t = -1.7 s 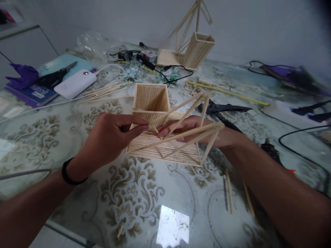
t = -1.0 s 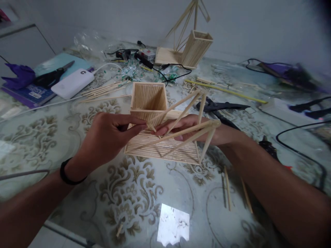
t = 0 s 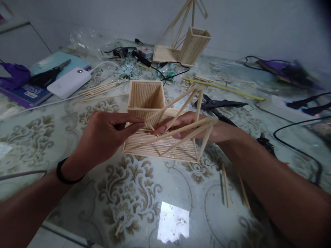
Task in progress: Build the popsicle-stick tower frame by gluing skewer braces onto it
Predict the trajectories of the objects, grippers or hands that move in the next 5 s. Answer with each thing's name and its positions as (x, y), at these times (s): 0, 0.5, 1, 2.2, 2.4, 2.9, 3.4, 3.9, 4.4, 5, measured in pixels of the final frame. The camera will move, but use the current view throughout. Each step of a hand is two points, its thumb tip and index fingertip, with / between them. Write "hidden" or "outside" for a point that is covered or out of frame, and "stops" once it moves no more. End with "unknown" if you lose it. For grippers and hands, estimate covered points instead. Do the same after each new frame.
left hand: (139, 124)/(141, 125) (140, 124)/(141, 125) (140, 123)/(141, 124) (136, 125)/(137, 123) (138, 127)/(137, 126) (139, 125)/(137, 124) (138, 127)/(138, 124) (140, 126)/(141, 122) (152, 129)/(148, 125) (153, 127)/(151, 130)
right hand: (171, 138)/(154, 135) (171, 138)/(155, 136) (171, 139)/(156, 137) (185, 135)/(182, 129) (179, 133)/(176, 127) (177, 132)/(174, 133) (177, 134)/(174, 134) (175, 134)/(171, 133) (172, 138)/(172, 135) (173, 137)/(174, 136)

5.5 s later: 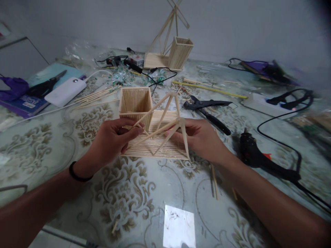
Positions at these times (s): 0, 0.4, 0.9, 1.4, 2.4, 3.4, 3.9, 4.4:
short wooden skewer piece: (215, 182) (215, 182) (215, 182) (215, 182) (215, 182) (215, 182) (215, 182) (226, 168)
left hand: (143, 130)/(143, 130) (143, 131)/(143, 132) (143, 130)/(143, 131) (142, 130)/(142, 132) (142, 131)/(141, 132) (128, 128)/(129, 126) (129, 134)/(128, 141) (106, 122)/(98, 141)
right hand: (162, 134)/(162, 136) (161, 134)/(163, 135) (161, 134)/(163, 136) (163, 134)/(163, 136) (161, 134)/(162, 137) (182, 134)/(177, 131) (231, 159)/(235, 170) (226, 170)/(229, 175)

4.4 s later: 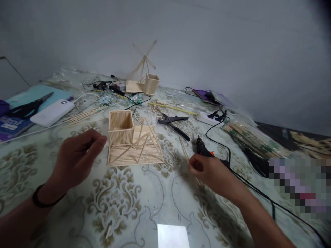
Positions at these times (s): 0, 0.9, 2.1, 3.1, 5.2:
black cutting pliers: (172, 123) (172, 123) (172, 123) (172, 123) (201, 113)
short wooden skewer piece: (188, 165) (170, 126) (144, 195) (148, 193) (145, 186)
short wooden skewer piece: hidden hidden (150, 202) (150, 193) (147, 187)
left hand: (103, 138)/(95, 154) (102, 141)/(96, 164) (143, 218)/(149, 169) (142, 220)/(150, 167) (146, 196)/(144, 202)
right hand: (190, 167)/(192, 171) (171, 128)/(175, 132) (141, 203)/(147, 203) (145, 193)/(150, 202) (204, 124)/(198, 113)

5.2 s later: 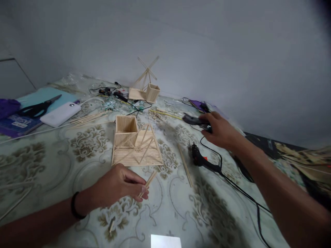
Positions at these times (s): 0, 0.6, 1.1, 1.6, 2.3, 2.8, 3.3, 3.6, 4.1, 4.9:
black hot glue gun: (201, 159) (201, 159) (201, 159) (201, 159) (201, 159) (203, 159) (206, 162) (210, 167) (192, 178) (192, 179)
black cutting pliers: (197, 122) (169, 198) (169, 200) (186, 120) (171, 129) stops
short wooden skewer piece: (147, 184) (154, 209) (143, 221) (149, 193) (146, 191) (148, 194) (151, 182) (150, 177) stops
short wooden skewer piece: (149, 185) (157, 211) (147, 224) (150, 195) (149, 193) (148, 191) stops
left hand: (149, 192)/(146, 198) (152, 218)/(148, 225) (153, 227)/(154, 231) (138, 195)/(135, 206) (138, 189)/(139, 196) (141, 189)/(139, 195) (144, 184)/(145, 188) (143, 179)/(146, 184) stops
right hand: (200, 132)/(195, 121) (171, 179)/(164, 173) (166, 177)/(173, 186) (184, 125)/(188, 121) (178, 124)/(176, 123) (206, 169)/(201, 157) unknown

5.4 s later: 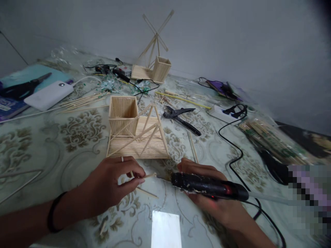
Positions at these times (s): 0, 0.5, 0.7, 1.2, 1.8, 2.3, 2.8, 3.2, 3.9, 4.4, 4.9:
black hot glue gun: (208, 187) (205, 185) (201, 184) (164, 183) (159, 182) (159, 182) (161, 180) (190, 178) (211, 151) (211, 152) (209, 156)
short wooden skewer piece: (148, 176) (148, 175) (147, 174) (133, 156) (134, 157) (138, 161) (132, 159) (132, 159) (132, 153) stops
left hand: (138, 176)/(142, 182) (140, 176)/(145, 182) (140, 174)/(143, 181) (127, 155)/(127, 160) (131, 156)/(133, 157) (134, 161)/(139, 161) (130, 159)/(136, 158) (132, 159)/(136, 159) (134, 156)/(135, 160) (134, 154)/(135, 163) (135, 153)/(136, 161)
right hand: (183, 190)/(180, 171) (176, 187)/(177, 183) (173, 182)/(182, 188) (162, 175)/(162, 180) (161, 172)/(160, 180) (161, 170)/(161, 177) (161, 171)/(161, 176) (178, 176)/(181, 178) (214, 155)/(209, 151) (212, 158)/(208, 151) (204, 155)/(197, 152)

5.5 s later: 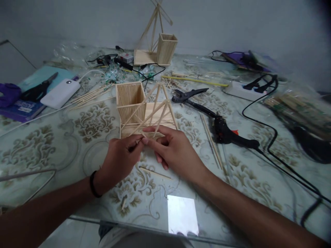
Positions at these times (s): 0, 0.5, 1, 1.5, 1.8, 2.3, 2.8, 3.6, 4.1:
short wooden skewer piece: (142, 138) (142, 135) (141, 133) (140, 133) (140, 133) (141, 133) (140, 133) stops
left hand: (142, 140)/(143, 151) (137, 142)/(135, 154) (132, 131)/(131, 133) stops
right hand: (137, 139)/(139, 134) (134, 138)/(141, 137) (132, 136)/(139, 137) (132, 137)/(137, 135) (156, 139)/(155, 133) (149, 140)/(142, 128) (144, 137)/(138, 132) (143, 138)/(138, 135) (144, 137)/(139, 135)

